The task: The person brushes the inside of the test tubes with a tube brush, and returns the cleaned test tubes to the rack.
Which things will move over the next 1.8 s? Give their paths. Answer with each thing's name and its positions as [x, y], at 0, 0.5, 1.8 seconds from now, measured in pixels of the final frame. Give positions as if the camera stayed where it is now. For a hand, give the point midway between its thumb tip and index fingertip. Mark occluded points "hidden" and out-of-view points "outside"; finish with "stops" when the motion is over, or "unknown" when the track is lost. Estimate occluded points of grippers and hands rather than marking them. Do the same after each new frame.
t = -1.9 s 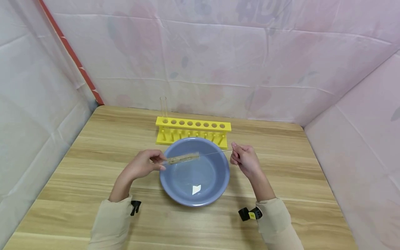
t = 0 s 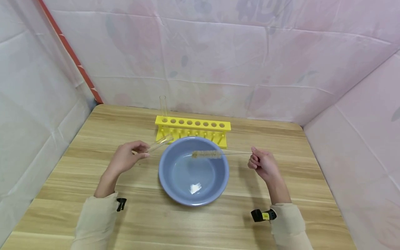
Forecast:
clear glass test tube: [154, 147] [156, 130] [180, 114]
wire-handled tube brush: [224, 153] [216, 157] [214, 162]
left hand: [152, 152] [160, 135] [188, 103]
right hand: [263, 155] [255, 157] [252, 159]

